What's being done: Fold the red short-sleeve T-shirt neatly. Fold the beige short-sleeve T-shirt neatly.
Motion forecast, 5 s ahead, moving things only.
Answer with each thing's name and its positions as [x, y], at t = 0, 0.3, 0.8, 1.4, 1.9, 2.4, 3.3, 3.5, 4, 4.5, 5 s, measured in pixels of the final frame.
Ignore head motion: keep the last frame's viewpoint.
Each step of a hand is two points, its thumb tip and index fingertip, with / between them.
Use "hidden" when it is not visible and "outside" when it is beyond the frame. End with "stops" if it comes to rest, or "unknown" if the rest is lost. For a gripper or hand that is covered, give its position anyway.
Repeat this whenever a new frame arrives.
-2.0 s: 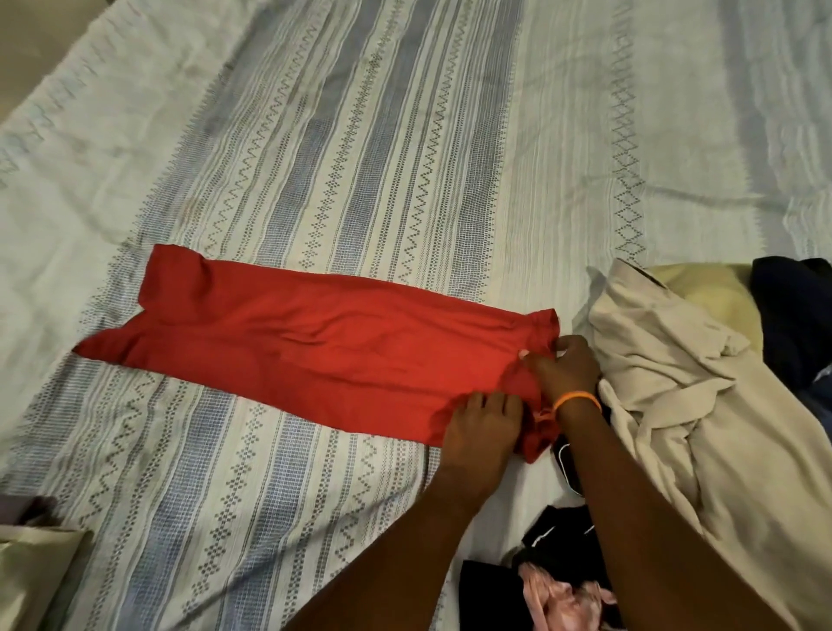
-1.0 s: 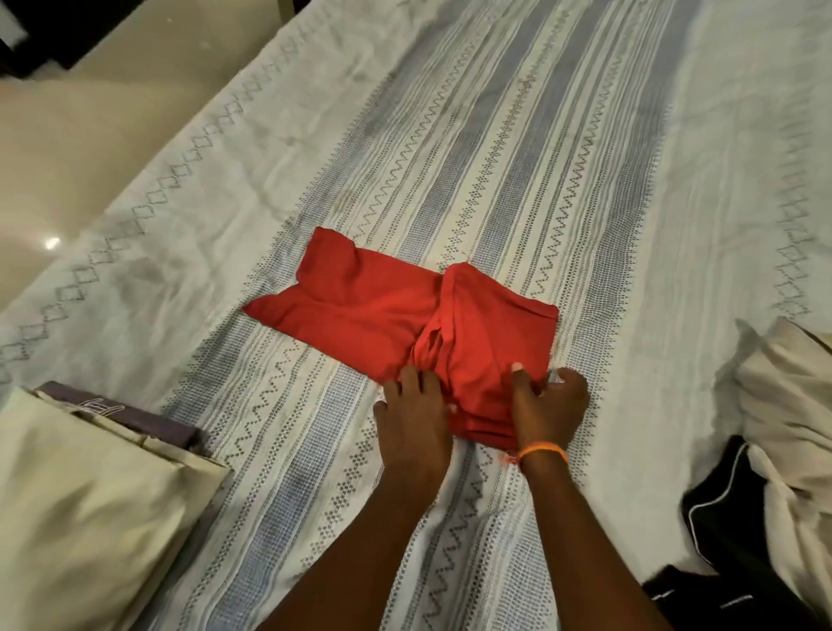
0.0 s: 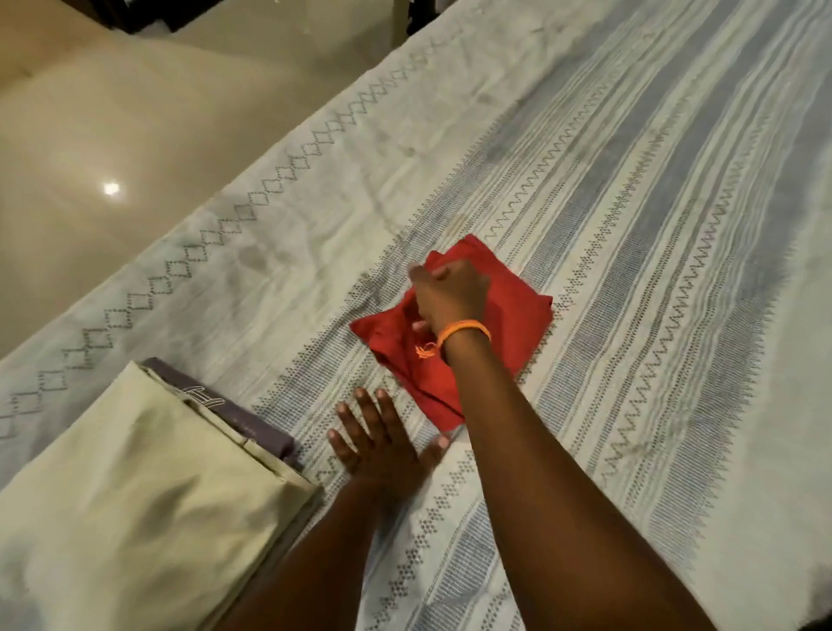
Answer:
red short-sleeve T-shirt: [487, 319] [451, 334] [444, 365] [46, 564] [70, 576] [3, 535] [29, 543] [32, 537] stops
left hand: [444, 421]/[380, 401] [441, 429]/[373, 394] [404, 448]/[358, 419] outside outside/[70, 545] outside outside outside outside unknown
right hand: [410, 261]/[423, 284] [484, 327]/[527, 333] [444, 349]/[468, 329] outside outside [46, 588]/[74, 586] outside outside outside outside unknown

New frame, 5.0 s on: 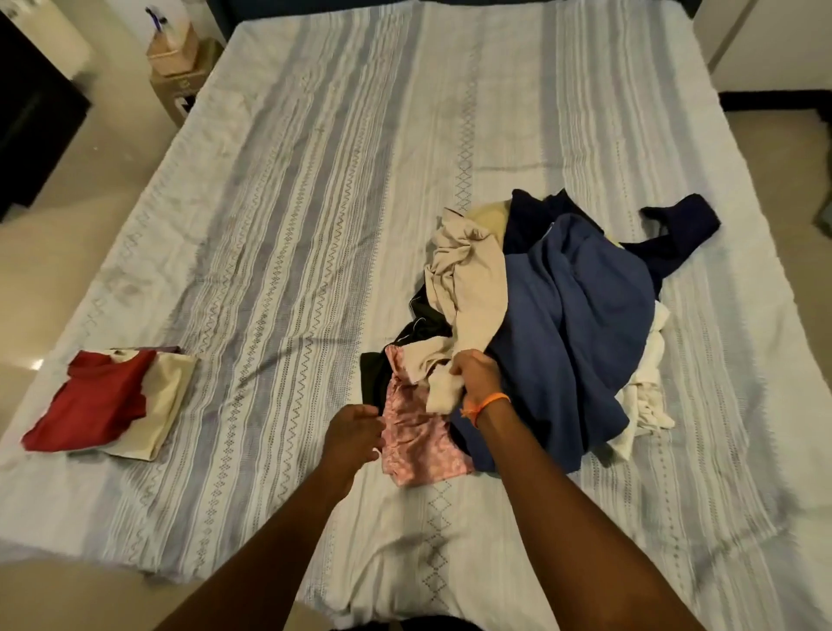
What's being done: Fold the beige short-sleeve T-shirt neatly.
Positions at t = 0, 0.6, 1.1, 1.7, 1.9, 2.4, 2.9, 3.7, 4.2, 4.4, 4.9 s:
beige short-sleeve T-shirt: [464, 299] [322, 383] [111, 398] [169, 342] [185, 329] [108, 341] [117, 328] [153, 312] [259, 272] [282, 277] [273, 268]
left hand: [378, 425]/[376, 417] [272, 291]/[291, 301] [166, 311]/[165, 296] [41, 217]/[65, 236] outside/[47, 195] outside outside outside [163, 212]/[164, 221] [203, 245]/[206, 250] [217, 246]/[222, 258]
right hand: [452, 371]/[455, 367] [366, 275]/[367, 227] [312, 259]/[283, 254] [371, 166]/[378, 188] [364, 161]/[401, 184] [317, 85]/[316, 171] [245, 150]/[261, 133] [206, 115]/[220, 51] [291, 176]/[300, 158] [311, 202]/[320, 171] [316, 176]/[338, 172]

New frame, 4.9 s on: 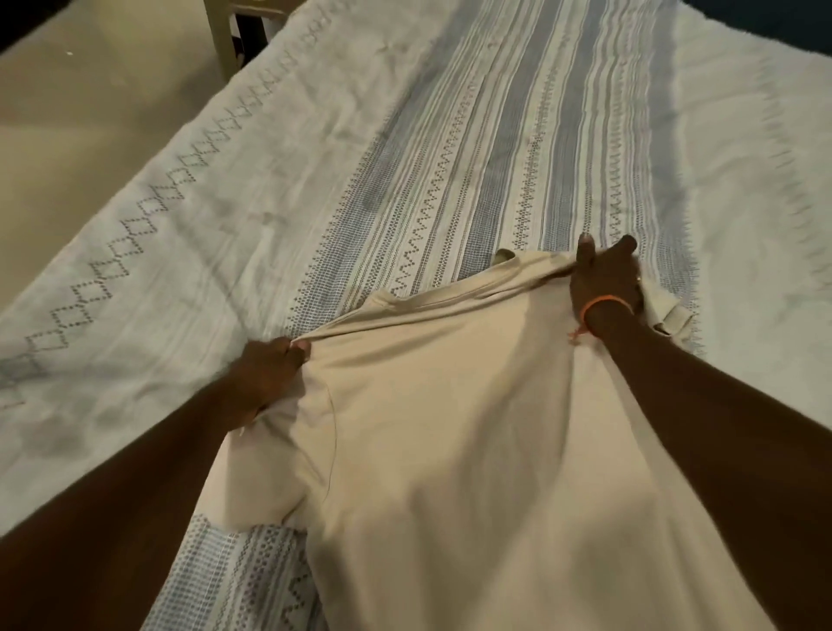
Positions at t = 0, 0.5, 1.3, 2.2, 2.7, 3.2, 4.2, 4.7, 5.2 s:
beige short-sleeve T-shirt: [474, 462] [517, 464] [559, 509] [552, 554] [564, 559] [571, 540] [564, 539] [556, 519] [533, 530]
left hand: [310, 338]/[304, 357] [304, 341]/[296, 353] [299, 343]/[283, 347] [240, 456]/[219, 449] [423, 434]/[403, 438] [356, 426]/[323, 386] [394, 547]/[326, 466] [370, 543]/[347, 511] [353, 546]/[347, 522]
right hand: [579, 243]/[617, 243] [636, 282]/[666, 271] [425, 467]/[475, 418] [424, 468]/[472, 417] [422, 469]/[472, 417] [423, 470]/[473, 417] [444, 500]/[471, 419] [323, 375]/[359, 354] [404, 345]/[435, 367]

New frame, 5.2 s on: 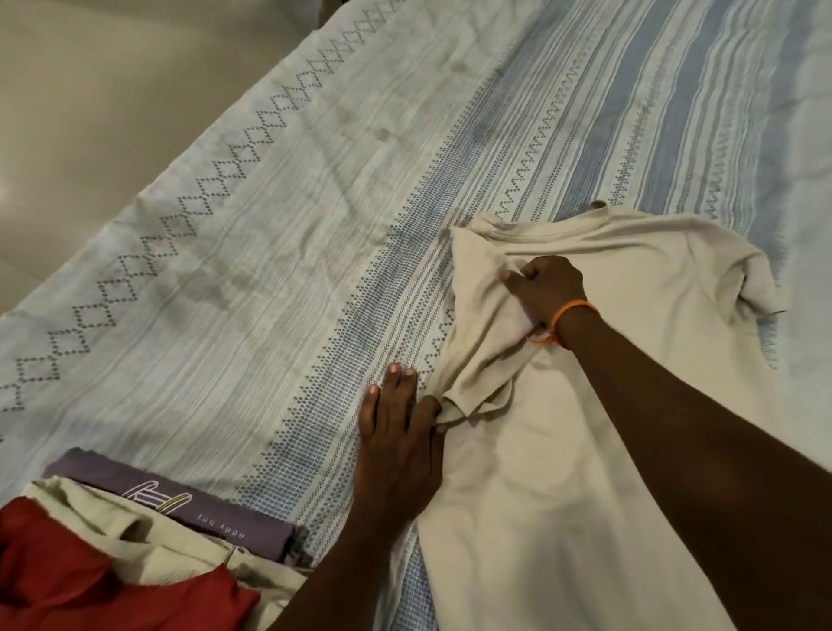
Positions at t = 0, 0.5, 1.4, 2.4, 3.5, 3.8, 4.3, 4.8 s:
beige short-sleeve T-shirt: [598, 436] [599, 455] [581, 442] [637, 499] [596, 510] [600, 516] [623, 485] [608, 419]
left hand: [433, 423]/[429, 404] [431, 420]/[429, 406] [429, 421]/[425, 412] [431, 425]/[422, 416] [427, 425]/[441, 410] [427, 450]/[443, 416] [433, 453]/[448, 405] [559, 329]/[534, 332]
right hand: [500, 268]/[528, 291] [529, 281]/[532, 293] [477, 239]/[489, 246] [491, 373]/[507, 393] [578, 331]/[589, 343] [562, 350]/[582, 342] [594, 348]/[596, 363] [760, 292]/[764, 301]

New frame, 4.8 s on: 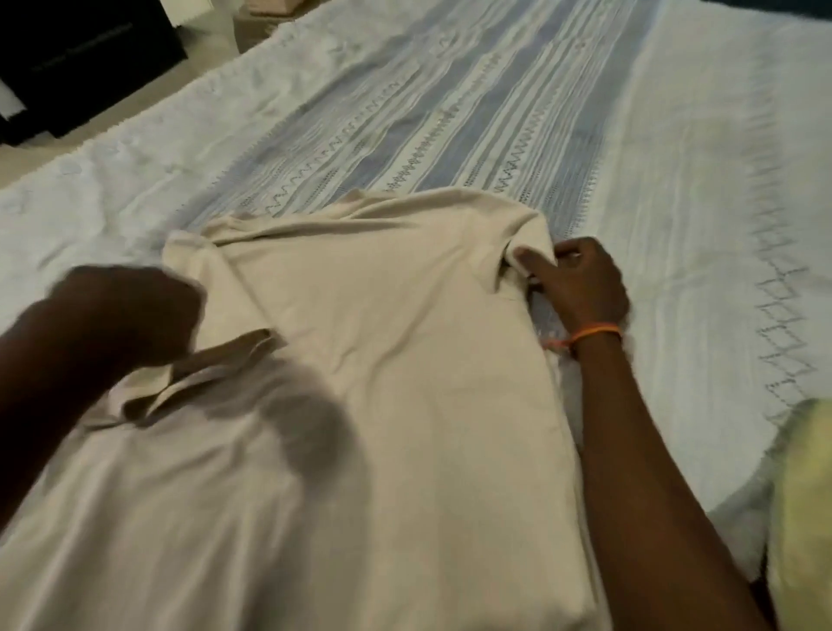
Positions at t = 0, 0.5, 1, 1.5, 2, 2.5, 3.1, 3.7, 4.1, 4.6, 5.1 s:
beige short-sleeve T-shirt: [351, 423] [385, 373] [393, 405] [346, 409] [333, 468] [312, 548] [287, 555] [380, 569] [357, 589] [368, 564] [352, 550]
left hand: [280, 319]/[264, 327] [491, 210]/[492, 252] [445, 241]/[439, 244] [355, 240]/[346, 250] [366, 359]/[341, 323] outside outside outside outside outside outside
right hand: [519, 253]/[548, 267] [497, 223]/[481, 216] [475, 267]/[480, 256] [459, 288]/[452, 288] [469, 271]/[483, 281] [431, 246]/[466, 236] [137, 389]/[128, 384] [400, 338]/[388, 331] [364, 436]/[374, 433] [252, 314]/[292, 270] [237, 237]/[250, 239]

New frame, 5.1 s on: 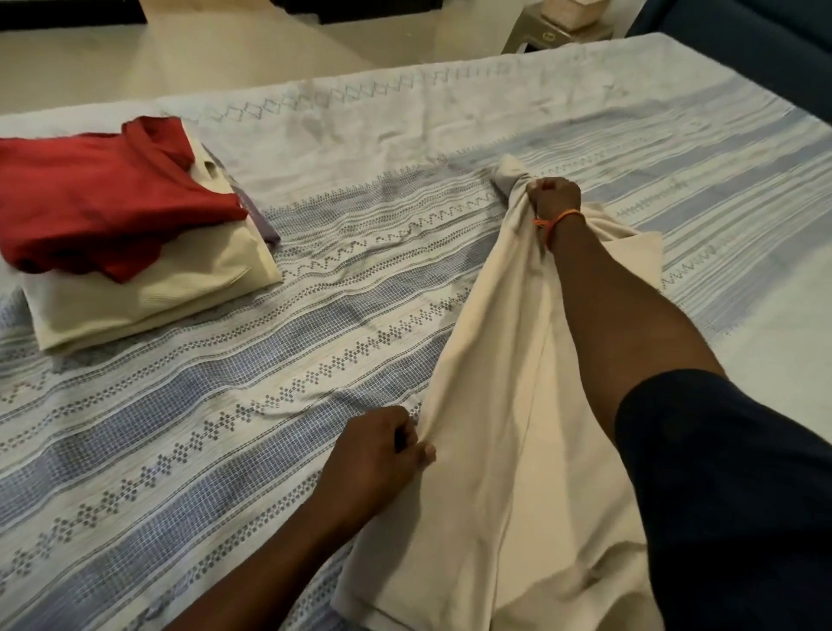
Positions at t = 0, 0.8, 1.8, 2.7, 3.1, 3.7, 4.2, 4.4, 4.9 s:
beige short-sleeve T-shirt: [520, 410] [528, 415] [519, 408] [524, 419] [523, 426] [518, 438] [520, 435] [518, 406] [513, 401]
left hand: [431, 441]/[405, 448] [430, 463]/[399, 437] [561, 611]/[504, 629] [494, 557]/[481, 577] [499, 551]/[489, 569] outside [491, 575]/[449, 551] [527, 542]/[539, 464] [522, 546]/[526, 447]
right hand: [529, 194]/[530, 198] [640, 383]/[666, 400] [568, 378]/[568, 405] [514, 613]/[542, 565] [534, 614]/[564, 572] [558, 605]/[573, 629] [501, 545]/[540, 572] [575, 372]/[594, 397] [630, 284]/[649, 286]

